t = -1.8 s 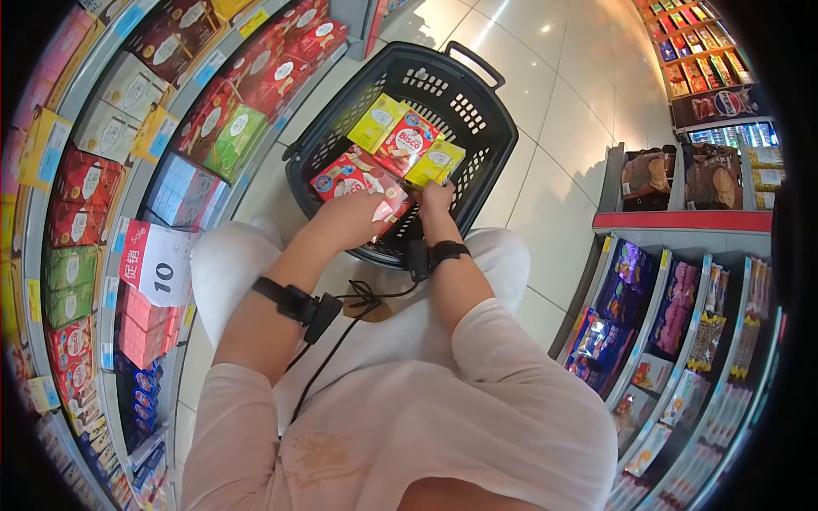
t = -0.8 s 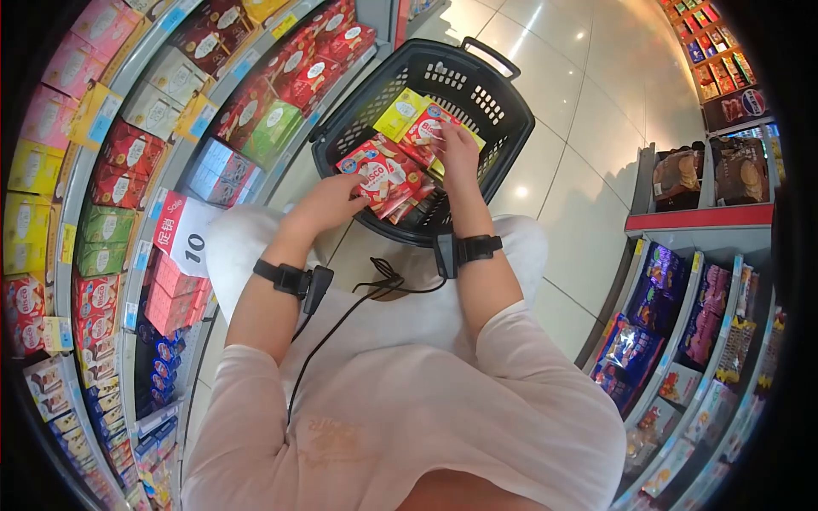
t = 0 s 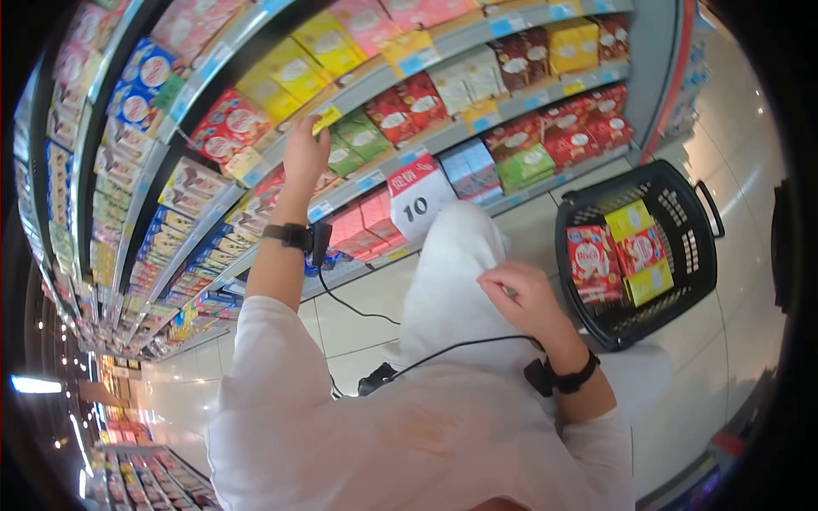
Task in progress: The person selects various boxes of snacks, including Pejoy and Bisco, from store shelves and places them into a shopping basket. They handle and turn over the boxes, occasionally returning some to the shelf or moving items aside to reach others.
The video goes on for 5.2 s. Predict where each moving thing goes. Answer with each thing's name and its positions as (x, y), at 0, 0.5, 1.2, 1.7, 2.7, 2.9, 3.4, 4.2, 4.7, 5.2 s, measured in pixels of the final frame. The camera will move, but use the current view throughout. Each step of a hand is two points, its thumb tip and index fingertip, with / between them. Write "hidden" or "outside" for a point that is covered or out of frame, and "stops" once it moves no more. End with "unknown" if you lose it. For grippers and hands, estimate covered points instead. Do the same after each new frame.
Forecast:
red Bisco box: (219, 138) (219, 138) (232, 133) (229, 125) (611, 239) (630, 257) (630, 305) (612, 312) stops
left hand: (327, 130)/(321, 120) (230, 114)/(220, 105) (230, 115)/(222, 90) (211, 128)/(196, 108) (608, 282)/(622, 255) (613, 301)/(628, 284) (580, 309)/(584, 297) (570, 287)/(574, 274) (284, 128)/(274, 115) (206, 127)/(201, 117)
right hand: (485, 285)/(487, 284) (481, 281)/(482, 279) (479, 277)/(482, 277) (476, 283)/(479, 283) (627, 252)/(619, 244) (653, 271)/(656, 266) (650, 290)/(660, 294) (619, 286)/(628, 295) (569, 266)/(574, 266) (545, 275)/(546, 264)

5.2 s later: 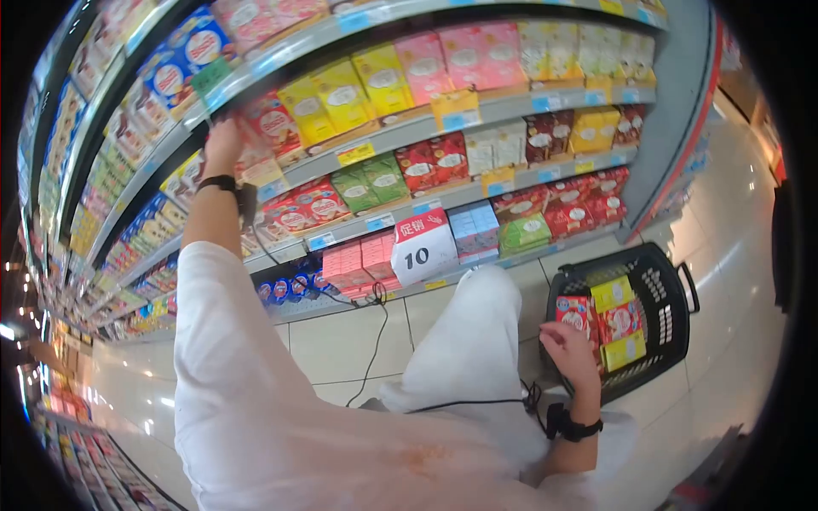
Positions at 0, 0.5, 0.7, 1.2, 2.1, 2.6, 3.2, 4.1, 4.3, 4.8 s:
red Bisco box: (575, 319) (575, 319) (575, 319) (575, 319) (575, 319) (575, 319) (603, 333) (582, 330) (581, 322) (578, 320)
red Bisco box: (243, 143) (243, 152) (256, 143) (407, 195) (616, 361) (610, 360) (608, 360) hidden hidden hidden
left hand: (236, 126)/(232, 114) (227, 143)/(224, 121) (228, 141)/(223, 124) (378, 194)/(369, 164) (612, 367)/(615, 348) (601, 371)/(606, 352) (619, 324)/(619, 299) (580, 301)/(573, 283) (577, 299)/(571, 282) (555, 257)/(550, 238)
right hand: (545, 339)/(546, 329) (526, 332)/(526, 324) (522, 334)/(522, 326) (541, 344)/(541, 336) (652, 365)/(652, 361) (649, 357)/(646, 356) (635, 355)/(635, 343) (595, 352)/(594, 344) (582, 350)/(584, 346) (583, 348)/(589, 342)

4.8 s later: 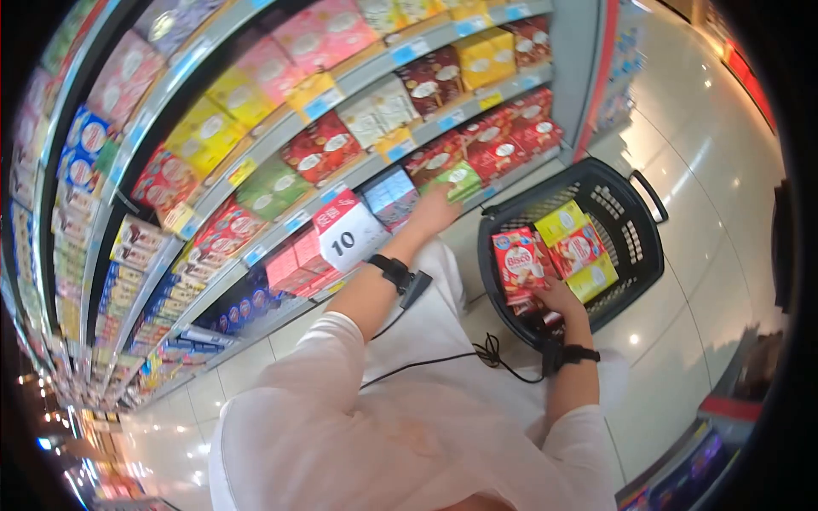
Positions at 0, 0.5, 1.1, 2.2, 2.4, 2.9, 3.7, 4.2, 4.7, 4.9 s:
green Pejoy box: (262, 197) (262, 197) (262, 199) (512, 254) (530, 253) (575, 244) (551, 220) (559, 223) stops
left hand: (462, 205)/(454, 187) (279, 177)/(272, 164) (250, 197)/(248, 192) (505, 236)/(490, 196) (516, 250)/(500, 206) (506, 268)/(505, 231) (498, 277)/(505, 249) (320, 187)/(317, 180) (275, 190)/(266, 173) (274, 190)/(267, 175)
right hand: (533, 291)/(542, 282) (536, 291)/(545, 276) (530, 292)/(539, 279) (518, 284)/(519, 269) (535, 280)/(533, 272) (567, 250)/(579, 251) (538, 240)/(536, 239) (434, 300)/(434, 295) (420, 317)/(420, 312) (422, 319)/(422, 314)

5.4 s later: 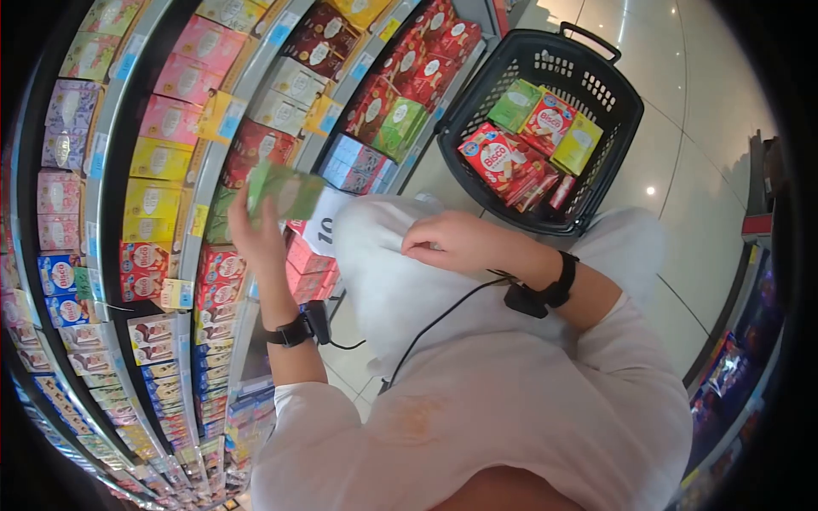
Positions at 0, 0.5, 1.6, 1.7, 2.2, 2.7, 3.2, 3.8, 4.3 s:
green Pejoy box: (284, 193) (445, 146) (435, 146) (455, 148) (487, 137) (489, 145) (480, 148) (483, 150) (490, 148)
left hand: (265, 198)/(246, 185) (416, 136)/(405, 116) (406, 128)/(432, 119) (415, 125)/(435, 115) (482, 163)/(463, 130) (493, 173)/(475, 130) (473, 149)/(470, 152) (452, 133)/(448, 126) (459, 142)/(449, 126)
right hand: (415, 256)/(413, 253) (481, 161)/(480, 137) (468, 169)/(475, 136) (467, 171)/(470, 149) (491, 148)/(504, 123) (508, 140)/(500, 127) (513, 130)/(499, 148) (503, 159)/(505, 146) (508, 155)/(511, 141)

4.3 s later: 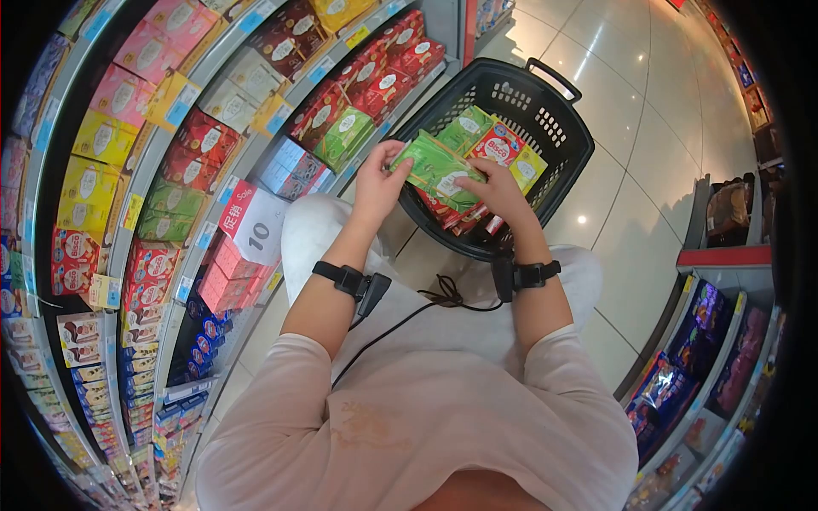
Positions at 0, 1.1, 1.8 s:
green Pejoy box: (441, 172) (448, 144) (497, 152)
left hand: (411, 163)/(403, 146) (414, 157)/(412, 154) (440, 226)/(436, 212)
right hand: (458, 182)/(462, 168) (450, 162)/(449, 157) (501, 157)/(501, 159)

